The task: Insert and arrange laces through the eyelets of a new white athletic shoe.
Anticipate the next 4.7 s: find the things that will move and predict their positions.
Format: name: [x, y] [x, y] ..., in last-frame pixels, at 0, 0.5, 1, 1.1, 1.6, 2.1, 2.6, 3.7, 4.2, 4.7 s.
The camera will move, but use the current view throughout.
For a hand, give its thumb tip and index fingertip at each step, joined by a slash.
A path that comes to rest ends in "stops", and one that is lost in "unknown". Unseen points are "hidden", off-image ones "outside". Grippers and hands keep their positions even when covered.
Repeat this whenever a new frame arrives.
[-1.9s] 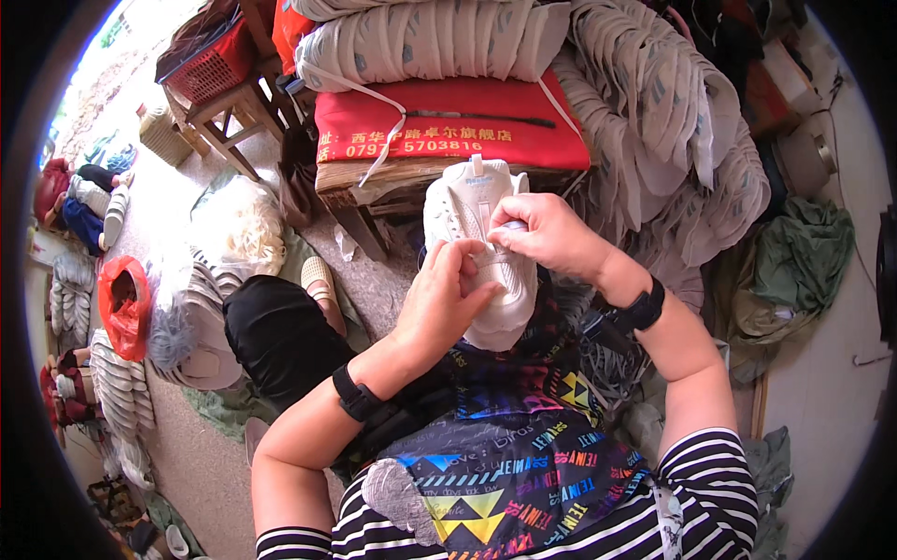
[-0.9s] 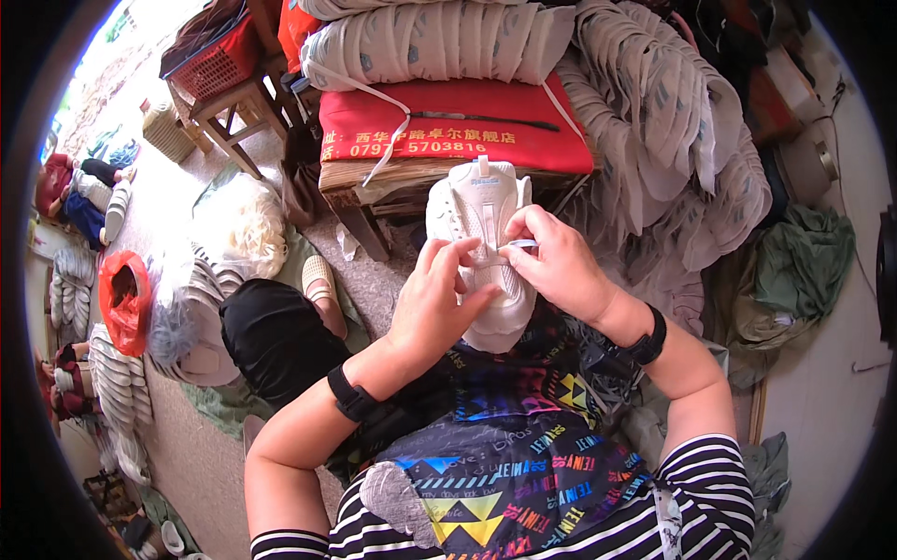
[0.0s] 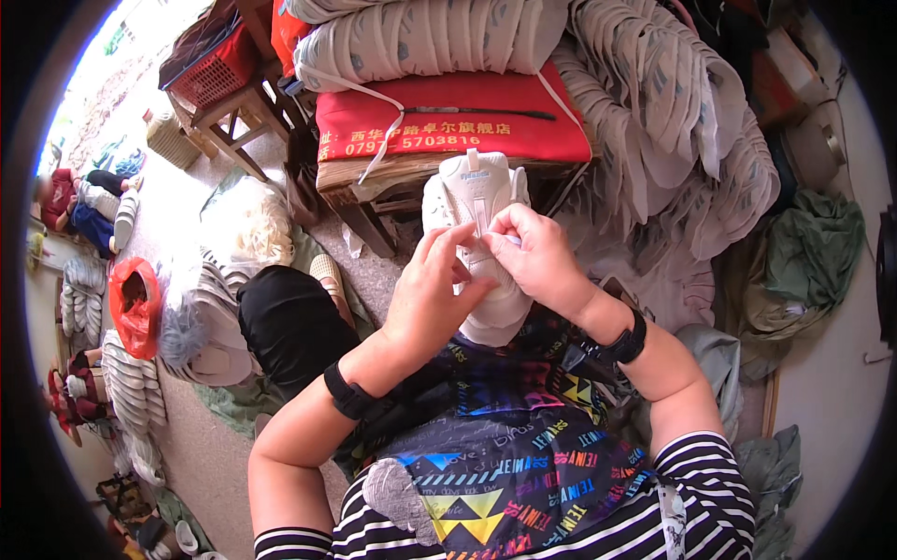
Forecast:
light blue shoelace: [498, 239] [500, 250] [493, 245] [492, 246] [474, 252] [481, 251] [475, 252] [491, 249] stops
left hand: [489, 283]/[474, 226] [484, 286]/[475, 228] [469, 251]/[475, 229] [441, 255]/[452, 228] [147, 348]/[145, 344] [159, 413]/[162, 416] [189, 285]/[188, 268] [460, 259]/[464, 274] stops
right hand: [492, 233]/[501, 230] [497, 251]/[504, 246] [504, 244]/[507, 241] [511, 249]/[516, 240] [591, 282]/[587, 273] [678, 298]/[679, 287] [650, 315]/[642, 316] [521, 252]/[523, 269] [516, 246]/[527, 260] [510, 248]/[519, 260]

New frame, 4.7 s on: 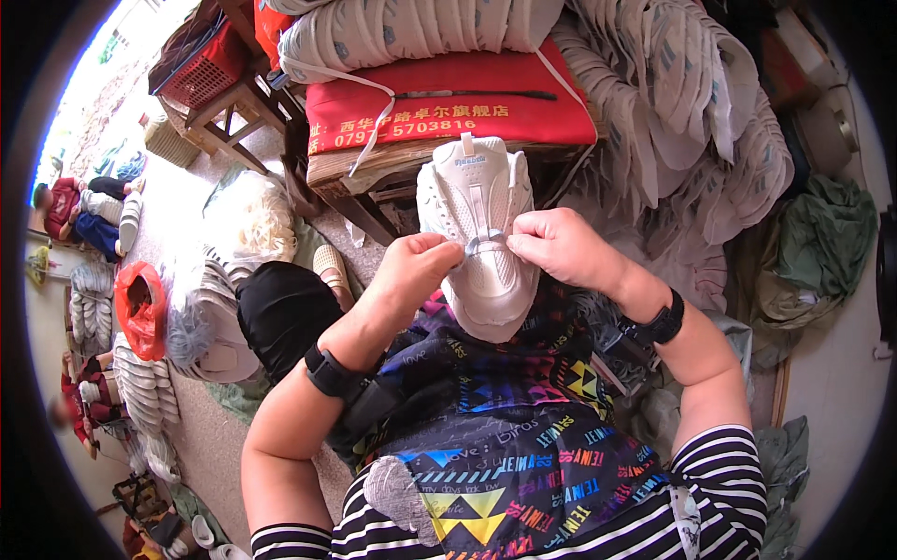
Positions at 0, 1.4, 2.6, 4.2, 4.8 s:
white athletic shoe upper: [479, 239] [511, 232] [523, 223] [547, 209] [535, 214]
light blue shoelace: [485, 244] [477, 213] [507, 226] [520, 215] [512, 206]
left hand: [457, 252]/[459, 266] [456, 232]/[452, 225] [493, 224]/[482, 224] [506, 233]/[500, 230] [497, 226]/[487, 221]
right hand: [510, 238]/[521, 250] [479, 218]/[467, 209] [519, 222]/[521, 203] [536, 208]/[545, 207] [523, 190]/[528, 202]

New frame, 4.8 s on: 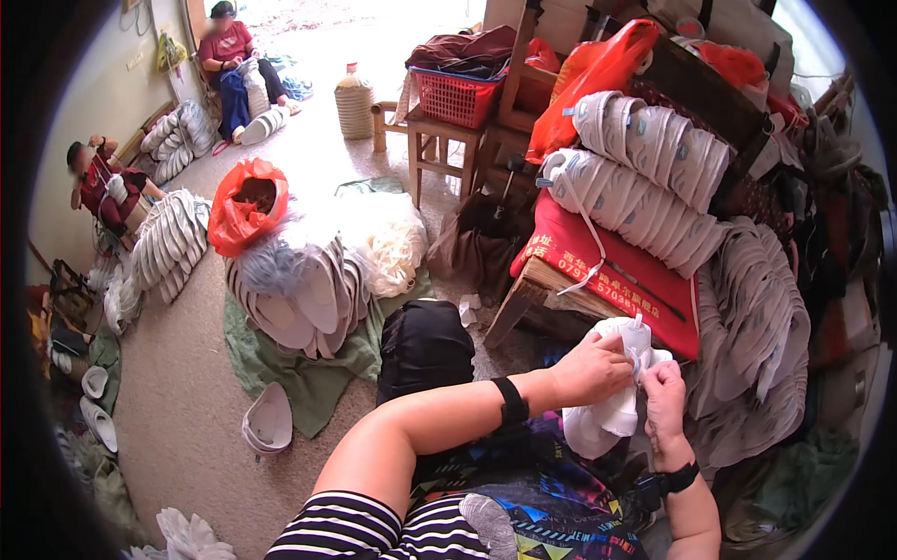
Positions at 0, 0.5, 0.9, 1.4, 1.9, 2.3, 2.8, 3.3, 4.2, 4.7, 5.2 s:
white athletic shoe upper: [608, 388] [620, 384] [625, 386] [624, 386] [656, 385] [611, 386] [609, 387] [608, 386] [607, 387] [618, 386] [627, 388]
light blue shoelace: [638, 375] [636, 363] [650, 360] [719, 348] [713, 352] [600, 374] [599, 374] [606, 378] [599, 379] [616, 378] [596, 360]
left hand: [626, 383]/[623, 377] [627, 369]/[627, 370] [636, 367]/[636, 363] [637, 378]/[643, 375] [705, 318]/[685, 355] [580, 342]/[573, 365] [573, 375]/[565, 390] [556, 399]/[543, 416] [546, 369]/[543, 374] [568, 381]/[565, 374] [538, 280]/[547, 302]
right hand: [645, 368]/[644, 378] [665, 356]/[654, 360] [653, 365]/[652, 359] [827, 289]/[826, 276] [677, 349]/[680, 339] [620, 419]/[625, 415] [642, 407]/[649, 391] [671, 396]/[678, 392] [646, 417]/[647, 414] [677, 397]/[675, 397] [647, 431]/[669, 408]

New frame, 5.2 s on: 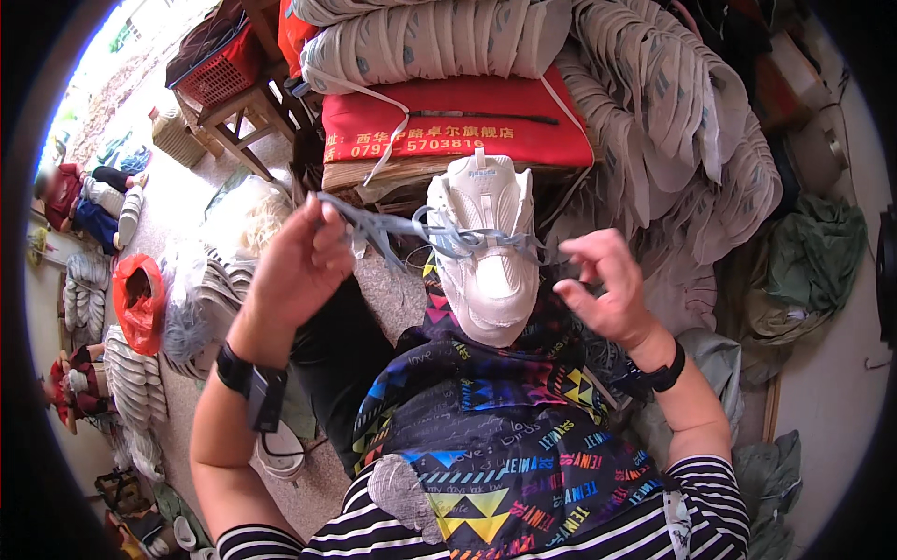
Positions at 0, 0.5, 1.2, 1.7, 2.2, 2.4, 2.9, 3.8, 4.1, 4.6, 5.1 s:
light blue shoelace: [435, 235] [459, 182] [433, 138] [490, 232] [488, 242] [488, 242] [489, 243] [491, 245] [494, 246] [497, 245] [485, 253]
left hand: [310, 198]/[325, 216] outside unknown
right hand: [557, 287]/[571, 247] [506, 354]/[496, 310] [470, 251]/[466, 193] [697, 115]/[677, 103] [814, 233]/[814, 229] [779, 223]/[783, 235] [530, 230]/[525, 227] [523, 236]/[535, 238] [526, 235]/[537, 238] [530, 235]/[524, 221] [537, 241]/[522, 223]

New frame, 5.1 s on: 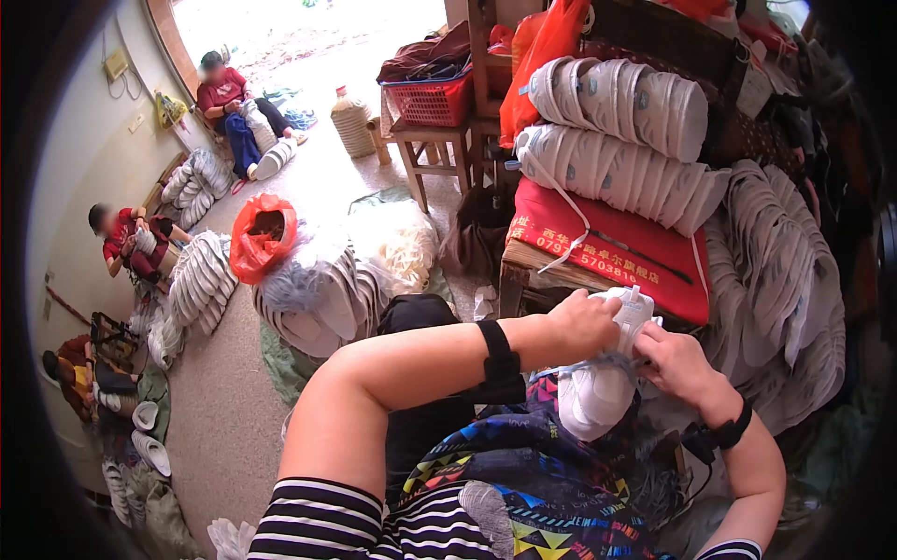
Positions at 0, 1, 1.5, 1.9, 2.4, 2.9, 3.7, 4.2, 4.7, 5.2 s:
light blue shoelace: [603, 364] [627, 373] [596, 366] [607, 361] [599, 358] [692, 380] [592, 342] [595, 339] [598, 333] [590, 323]
left hand: [592, 349]/[600, 340] [649, 350]/[634, 350] [601, 314]/[603, 320] [606, 330]/[610, 313] [611, 341]/[614, 307] [653, 405]/[651, 411] [593, 330]/[585, 351] [570, 308]/[561, 328] [579, 309]/[577, 329] [562, 237]/[564, 265]
right hand: [644, 370]/[641, 352] [646, 336]/[643, 343] [630, 358]/[641, 356] [651, 320]/[644, 325] [622, 339]/[621, 333] unknown

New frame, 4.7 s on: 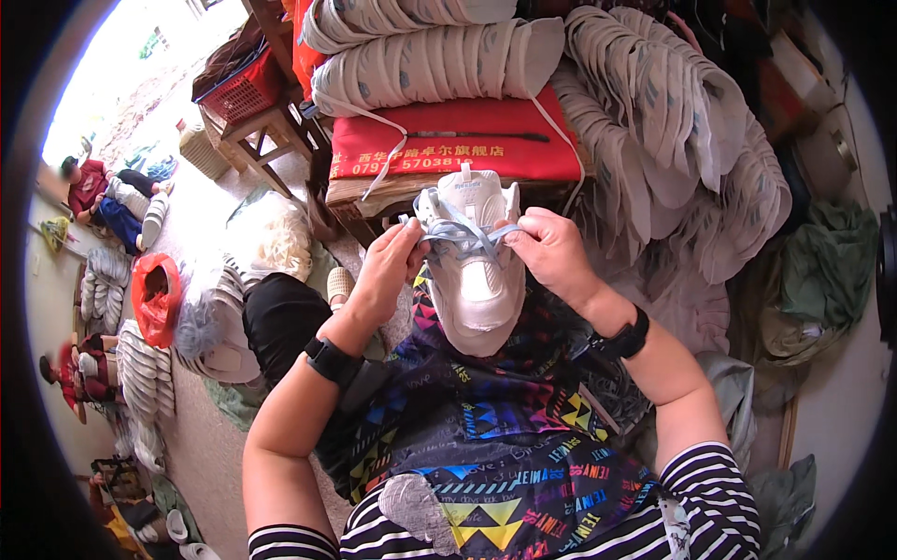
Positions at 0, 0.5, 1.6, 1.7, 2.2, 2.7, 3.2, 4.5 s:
white athletic shoe upper: [472, 262] [471, 262] [468, 268] [467, 264] [483, 272] [487, 279] [485, 283] [477, 273]
light blue shoelace: [469, 235] [441, 228] [451, 178] [436, 156] [478, 257] [491, 277] [489, 283] [482, 275]
left hand: [415, 218]/[425, 240] [332, 154]/[342, 179] outside outside [232, 219]/[234, 220] [213, 283]/[210, 289] [292, 247]/[305, 248] [428, 247]/[432, 220]
right hand: [507, 232]/[513, 240] [522, 248]/[519, 241] [472, 266]/[465, 239] [457, 227]/[451, 197] [594, 190]/[590, 199] [733, 258]/[728, 254] [650, 284]/[649, 290] [511, 244]/[522, 250]

